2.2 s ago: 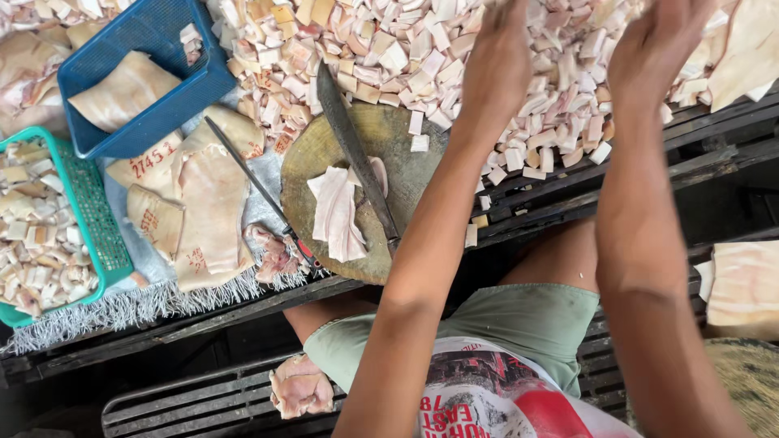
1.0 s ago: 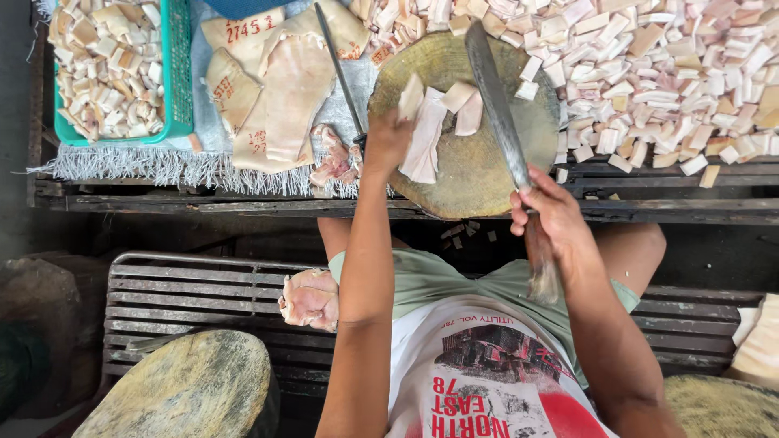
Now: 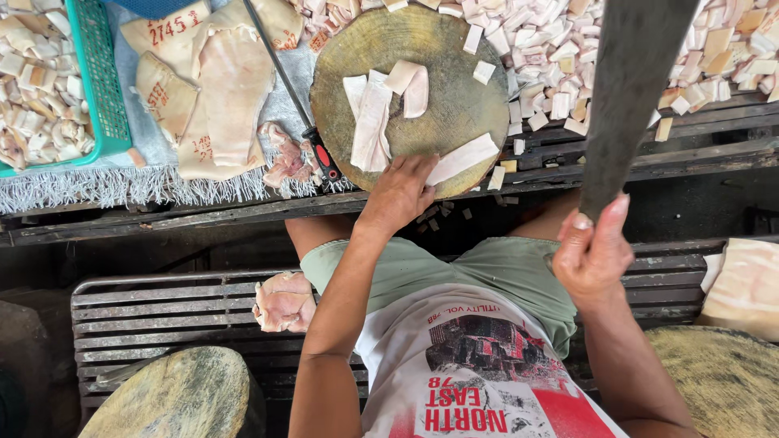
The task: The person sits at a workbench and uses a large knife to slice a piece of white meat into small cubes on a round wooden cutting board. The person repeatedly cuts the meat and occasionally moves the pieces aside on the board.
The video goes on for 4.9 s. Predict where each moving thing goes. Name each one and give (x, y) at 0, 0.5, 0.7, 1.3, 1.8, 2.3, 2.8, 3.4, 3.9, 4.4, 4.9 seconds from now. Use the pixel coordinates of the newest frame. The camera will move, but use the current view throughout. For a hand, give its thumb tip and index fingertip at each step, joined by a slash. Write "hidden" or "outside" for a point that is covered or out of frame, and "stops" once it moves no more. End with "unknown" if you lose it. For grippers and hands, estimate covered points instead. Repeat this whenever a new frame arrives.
large machete knife: (618, 134) (618, 124) (497, 146) (504, 136) (497, 147) (491, 155) (485, 163) (507, 176) (609, 136) (576, 128) (542, 132)
white pork skin strip: (458, 162) (465, 156) (465, 152) (465, 153) (469, 147) (468, 147) (465, 150) hidden hidden hidden hidden
curled pinkish pork skin strip: (413, 85) (413, 85) (413, 85) (413, 85) (413, 85) (413, 85) (413, 85) (407, 83) (486, 65) (469, 152) (461, 158)
left hand: (431, 190)/(434, 157) (437, 184)/(442, 159) (441, 183)/(444, 161) (448, 174)/(449, 154) (459, 166)/(458, 151) (461, 166)/(459, 151) (444, 164)/(438, 147) (409, 110)/(403, 101) (467, 96)/(472, 83) (435, 179)/(434, 170) (415, 187)/(433, 166)
right hand: (578, 218)/(611, 198) (590, 223)/(630, 187) (542, 224)/(546, 181) (543, 226)/(542, 179) (538, 230)/(533, 188) (535, 239)/(531, 195) (531, 240)/(526, 208) (551, 247)/(550, 205) (605, 202)/(625, 159) (592, 219)/(610, 178) (572, 222)/(583, 179)

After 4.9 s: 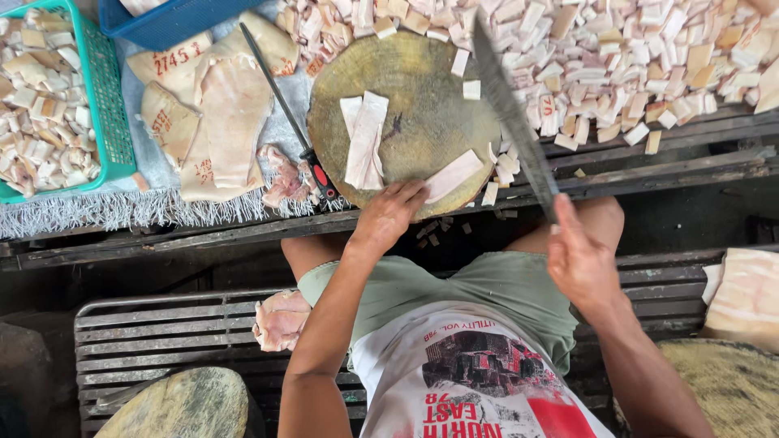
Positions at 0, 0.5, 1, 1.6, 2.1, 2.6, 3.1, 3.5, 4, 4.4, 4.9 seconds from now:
large machete knife: (527, 152) (525, 149) (517, 148) (536, 152) (510, 165) (529, 159) (549, 169) (586, 154) (574, 138) (504, 144) (692, 152)
curled pinkish pork skin strip: (450, 178) (455, 169) (460, 164) (459, 170) (449, 170) hidden hidden hidden hidden hidden hidden
long wide pork skin strip: (366, 141) (366, 141) (366, 141) (366, 141) (366, 141) (371, 134) (359, 124) (448, 144) (459, 171) (457, 166) (451, 180)
left hand: (408, 205)/(425, 185) (419, 198)/(432, 183) (432, 191)/(439, 181) (436, 185)/(445, 177) (426, 178)/(434, 165) (371, 160)/(343, 135) (347, 145)/(337, 119) (426, 179)/(424, 142) (438, 203)/(432, 165) (435, 189)/(429, 168) (427, 196)/(423, 179)
right hand: (561, 238)/(569, 196) (556, 241)/(563, 198) (551, 238)/(553, 196) (566, 240)/(576, 199) (548, 252)/(551, 208) (558, 237)/(563, 195) (568, 230)/(575, 191) (584, 235)/(605, 190) (585, 238)/(609, 205) (542, 234)/(545, 189) (607, 246)/(653, 232)

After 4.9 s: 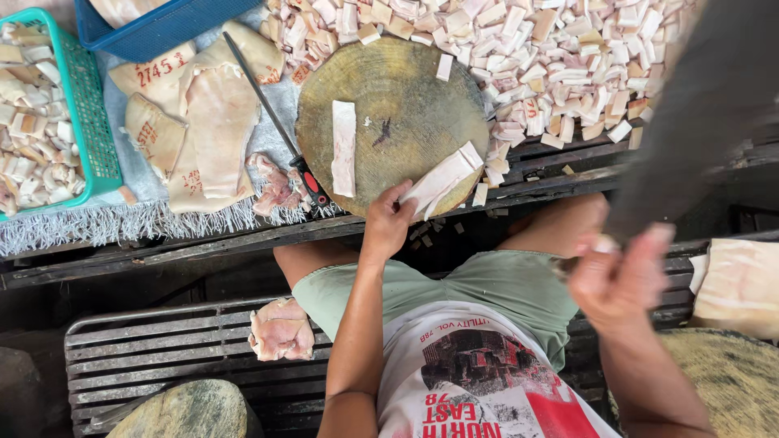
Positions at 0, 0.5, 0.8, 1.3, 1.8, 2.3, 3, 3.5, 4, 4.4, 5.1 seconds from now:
large machete knife: (669, 146) (629, 132) (480, 160) (479, 162) (560, 134) (649, 136) (467, 166) (493, 156) (471, 190) (553, 146) (502, 154)
long wide pork skin strip: (439, 181) (442, 172) (443, 174) (445, 172) (454, 169) (450, 165) (447, 169) (444, 171) hidden hidden hidden
narrow white pork skin strip: (344, 148) (344, 148) (344, 148) (344, 148) (344, 148) (344, 148) (344, 148) (344, 148) (339, 134) (379, 133) (465, 163)
left hand: (416, 198)/(411, 181) (421, 188)/(414, 172) (422, 184)/(417, 168) (430, 184)/(424, 167) (441, 183)/(434, 166) (441, 178)/(434, 167) (439, 175)/(432, 169) (438, 176)/(428, 171) (381, 167)/(351, 147) (386, 164)/(372, 138) (445, 190)/(442, 160)
right hand: (594, 240)/(636, 225) (596, 230)/(636, 198) (528, 239)/(522, 195) (533, 230)/(535, 196) (549, 231)/(563, 210) (581, 222)/(629, 199) (519, 238)/(514, 201) (520, 246)/(523, 211) (519, 260)/(515, 220) (564, 210)/(571, 174) (539, 234)/(543, 196)

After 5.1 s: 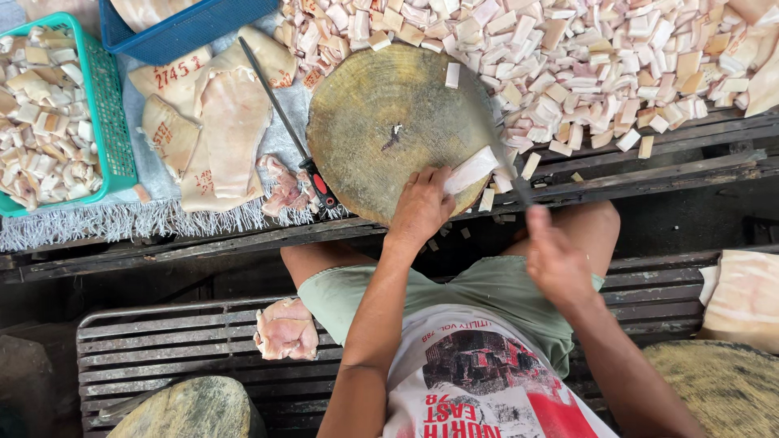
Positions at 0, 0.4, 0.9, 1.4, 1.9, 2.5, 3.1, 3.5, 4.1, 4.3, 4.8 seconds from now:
large machete knife: (505, 164) (613, 144) (597, 146) (567, 141) (541, 143) (542, 148) (490, 181) (558, 164) (291, 163) (241, 153) (217, 142)
narrow white pork skin strip: (467, 173) (464, 174) (450, 187) (455, 180) (456, 182) (456, 182) (453, 186) hidden hidden hidden hidden
left hand: (448, 199)/(447, 170) (452, 192)/(449, 163) (437, 214)/(429, 186) (449, 200)/(442, 177) (455, 200)/(443, 173) (447, 203)/(444, 183) (431, 189)/(427, 179) (435, 180)/(435, 168) (253, 186)/(245, 176) (226, 187)/(201, 171) (230, 162)/(208, 152)
right hand: (541, 244)/(545, 206) (583, 231)/(616, 204) (583, 241)/(611, 211) (575, 239)/(596, 203) (569, 241)/(584, 204) (567, 250)/(582, 219) (542, 266)/(538, 225) (564, 228)/(576, 192) (323, 207)/(316, 169) (270, 191)/(263, 156) (243, 177)/(237, 143)

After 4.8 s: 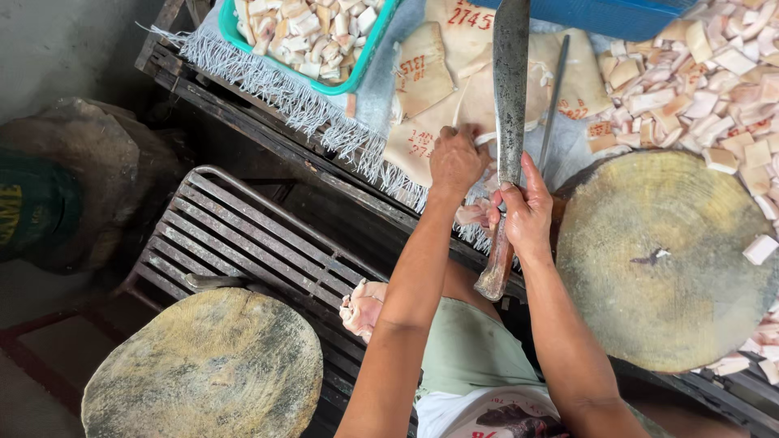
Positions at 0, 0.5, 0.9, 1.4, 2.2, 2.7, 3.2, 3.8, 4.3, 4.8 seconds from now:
large machete knife: (510, 136) (706, 238) outside outside outside outside (729, 409) (767, 414) (722, 388) outside
large pork skin slab: (483, 100) (539, 177) (732, 324) (679, 307) (710, 335) (695, 326) (694, 321) (678, 326) (611, 336) (665, 333)
left hand: (484, 149)/(470, 124) (514, 195)/(534, 181) (684, 376)/(740, 367) (652, 354)/(647, 312) (669, 383)/(669, 347) (644, 372)/(649, 338) (635, 363)/(637, 334) (617, 379)/(621, 355) (608, 379)/(614, 354) (668, 379)/(674, 342)
right hand: (505, 186)/(523, 149) (672, 290)/(717, 252) outside outside outside outside outside outside outside outside

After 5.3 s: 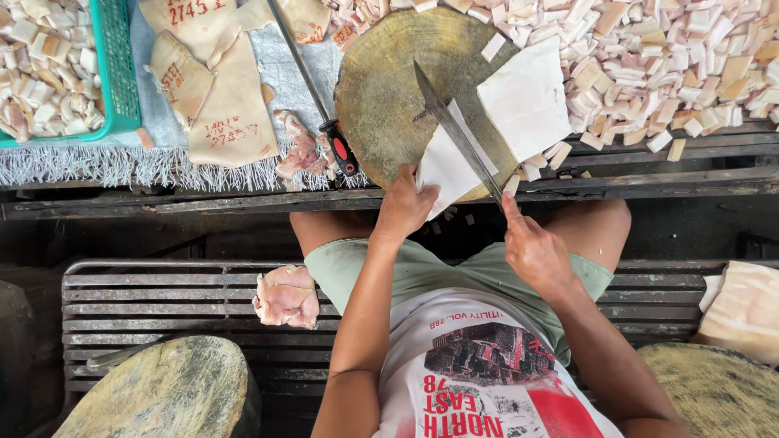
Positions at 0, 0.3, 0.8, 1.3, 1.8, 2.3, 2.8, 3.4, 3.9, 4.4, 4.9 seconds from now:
large machete knife: (477, 162) (680, 153) (502, 144) (449, 174) (656, 176) (476, 155) (580, 142) (486, 152) (646, 161) (506, 163) (567, 136)
large pork skin slab: (453, 161) (451, 159) (419, 162) (414, 174) (438, 157) (451, 152) (448, 154) (453, 153) (448, 156) (462, 143) (490, 149)
left hand: (436, 185)/(417, 169) (431, 186)/(414, 171) (410, 175)/(402, 165) (399, 186)/(388, 176) (420, 173)/(406, 160) (434, 168)/(426, 155) (426, 166)/(419, 156) (435, 165)/(427, 159) (421, 169)/(412, 160) (457, 173)/(455, 157) (453, 163)/(506, 115)
right hand: (511, 232)/(508, 191) (603, 238)/(658, 222) (529, 216)/(529, 179) (491, 244)/(485, 204) (551, 228)/(585, 206) (508, 224)/(507, 186) (546, 233)/(569, 208) (518, 236)/(520, 195) (561, 242)/(593, 214) (530, 234)/(535, 191) (561, 202)/(583, 163)

